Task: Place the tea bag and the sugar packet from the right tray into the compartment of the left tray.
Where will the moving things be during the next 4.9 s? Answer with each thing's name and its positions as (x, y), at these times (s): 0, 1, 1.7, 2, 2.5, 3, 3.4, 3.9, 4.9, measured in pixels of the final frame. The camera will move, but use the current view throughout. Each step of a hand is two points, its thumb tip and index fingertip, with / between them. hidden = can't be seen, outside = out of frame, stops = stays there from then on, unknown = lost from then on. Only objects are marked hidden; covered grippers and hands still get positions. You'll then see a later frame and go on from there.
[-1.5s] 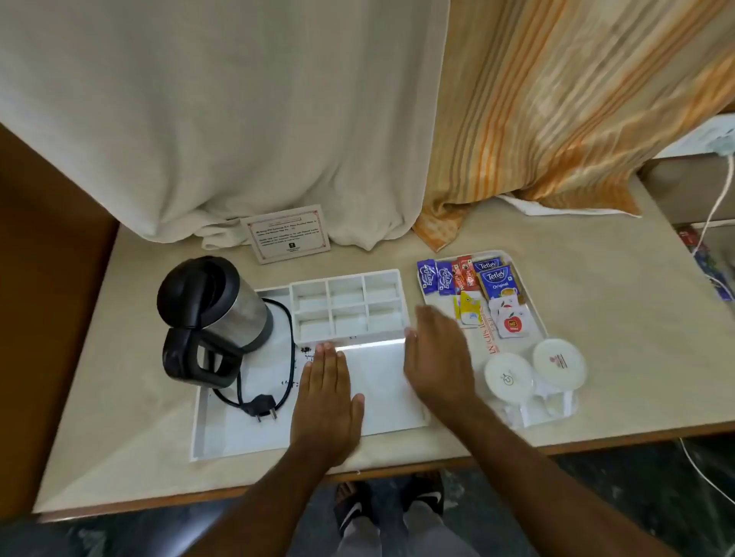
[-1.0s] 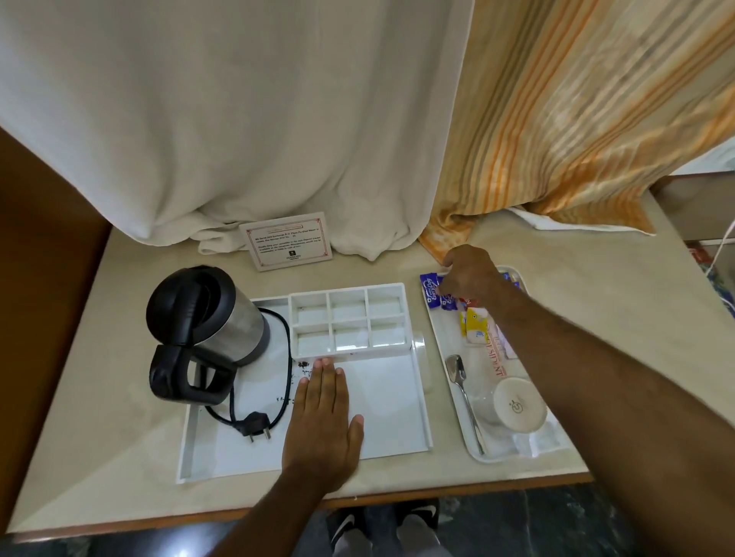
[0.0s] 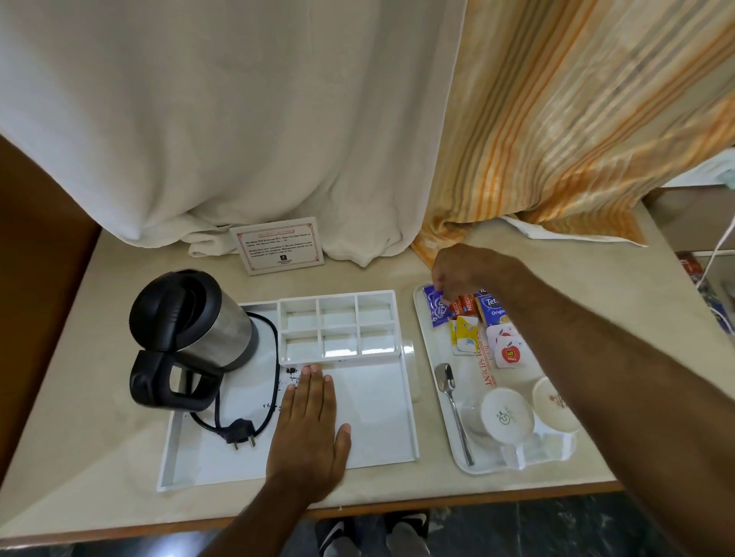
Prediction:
blue creamer sachets: (436, 303) (339, 271) (290, 298) (291, 316) (304, 310) stops
red coffee sachets: (463, 307) (463, 307) (463, 307) (463, 307) (463, 307) (445, 302) (444, 303) (358, 289) (329, 302)
right hand: (445, 303)/(442, 291) (352, 270)/(339, 258) (304, 308)/(304, 293) (298, 329)/(299, 302) (448, 299)/(456, 285) (437, 299)/(459, 281) (438, 299)/(457, 286) (351, 288)/(354, 282) (325, 287)/(330, 284)

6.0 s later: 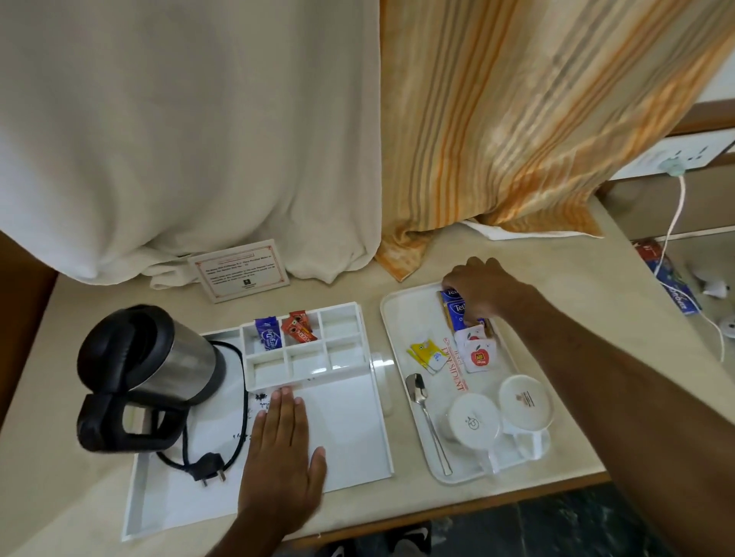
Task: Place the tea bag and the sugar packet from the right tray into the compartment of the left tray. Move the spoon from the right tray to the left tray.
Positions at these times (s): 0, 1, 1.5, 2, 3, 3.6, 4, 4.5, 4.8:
blue Tetley tea bags: (456, 308) (323, 305) (330, 311) (338, 320) stops
yellow sachets: (428, 355) hidden hidden (419, 352) (267, 366) stops
white sugar packets with red logo: (477, 349) (477, 349) (477, 349) (477, 349) (477, 349) (307, 344) (294, 361) (306, 361) (306, 361)
metal spoon: (427, 418) (427, 418) (427, 418) (427, 418) (427, 418) (427, 418) (427, 418) (410, 408) (352, 425)
right hand: (471, 320)/(447, 292) (344, 310)/(338, 301) (328, 315)/(348, 296) (425, 347)/(416, 342) (473, 340)/(451, 311) (301, 347)/(303, 338) (299, 351)/(291, 320) (416, 377)/(414, 375) (359, 384)/(354, 381)

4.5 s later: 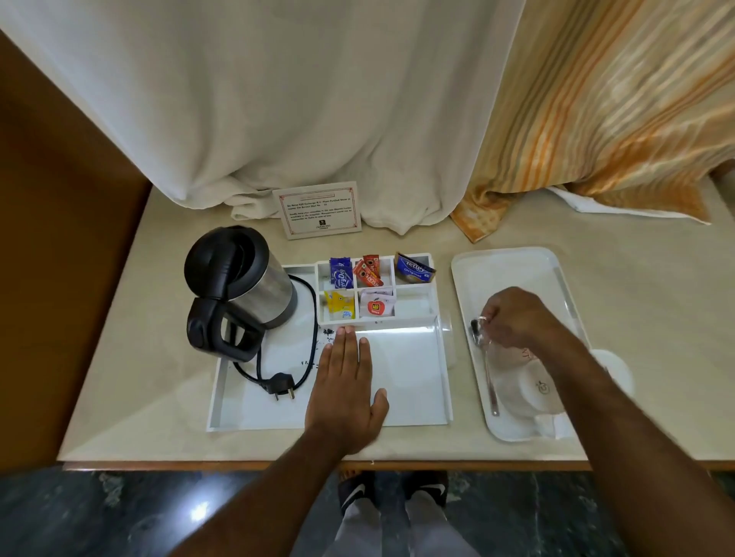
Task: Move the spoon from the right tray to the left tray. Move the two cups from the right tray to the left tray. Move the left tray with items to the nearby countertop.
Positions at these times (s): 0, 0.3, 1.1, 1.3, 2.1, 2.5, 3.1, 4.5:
blue creamer sachets: (341, 273) (341, 273) (341, 273) (341, 273) (341, 273) (341, 273) (336, 272) outside
red coffee sachets: (367, 271) (367, 271) (367, 271) (367, 271) (367, 271) (367, 271) (366, 271) outside
blue Tetley tea bags: (413, 269) (413, 269) (413, 269) (413, 269) (413, 269) (413, 269) (416, 270) outside
yellow sachets: (339, 303) (339, 303) (339, 303) (339, 303) (339, 303) (339, 303) (333, 306) outside
white sugar packets with red logo: (377, 304) (377, 304) (377, 304) (377, 304) (377, 304) (377, 304) (375, 308) outside
metal spoon: (486, 362) (427, 367) (429, 360) (429, 360) (429, 360) (429, 360) (420, 350) outside
white cup with grey logo: (536, 388) (536, 388) (536, 388) (543, 384) (341, 366) (339, 367) (335, 376) outside
white cup with red logo: (612, 372) (612, 372) (612, 372) (614, 379) (386, 369) (392, 369) (399, 381) outside
large white tray with compartments and kettle: (330, 346) (330, 346) (330, 346) (330, 346) (330, 346) (330, 346) (320, 359) outside
left hand: (382, 389)/(361, 339) (383, 388)/(362, 336) (565, 432)/(516, 355) (572, 410)/(533, 347) (358, 399)/(330, 331) (203, 368)/(207, 371) (202, 363)/(197, 371) outside
right hand: (485, 337)/(482, 335) (427, 335)/(423, 330) (580, 424)/(598, 353) (566, 398)/(593, 347) (367, 398)/(395, 331) (441, 334)/(455, 324) (430, 340)/(442, 337) outside

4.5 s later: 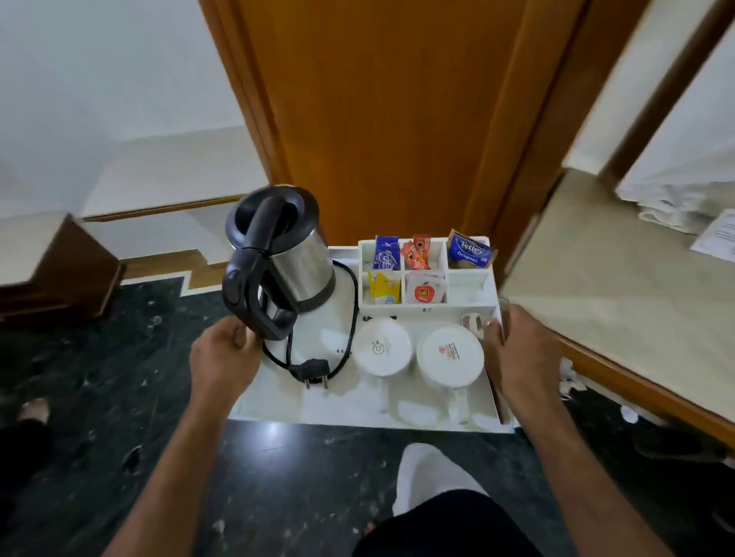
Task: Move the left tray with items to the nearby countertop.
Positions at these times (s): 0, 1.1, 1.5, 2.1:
blue creamer sachets: (387, 254) (151, 136) (181, 129) (194, 136)
red coffee sachets: (417, 253) (167, 132) (195, 126) (207, 134)
blue Tetley tea bags: (471, 250) (183, 120) (210, 115) (222, 124)
yellow sachets: (384, 287) (146, 152) (177, 142) (192, 148)
white sugar packets with red logo: (425, 288) (166, 147) (195, 137) (209, 144)
metal spoon: (485, 362) (179, 165) (207, 152) (223, 154)
white cup with grey logo: (382, 350) (149, 185) (179, 170) (195, 173)
white cup with red logo: (449, 358) (181, 180) (206, 166) (221, 170)
large white tray with compartments and kettle: (370, 339) (140, 179) (170, 164) (186, 168)
left hand: (254, 326)/(238, 350) (68, 181)/(58, 186) (116, 168)/(112, 172) (134, 169)/(133, 177)
right hand: (492, 317)/(493, 318) (211, 163)/(217, 167) (228, 148)/(237, 147) (241, 155)/(251, 150)

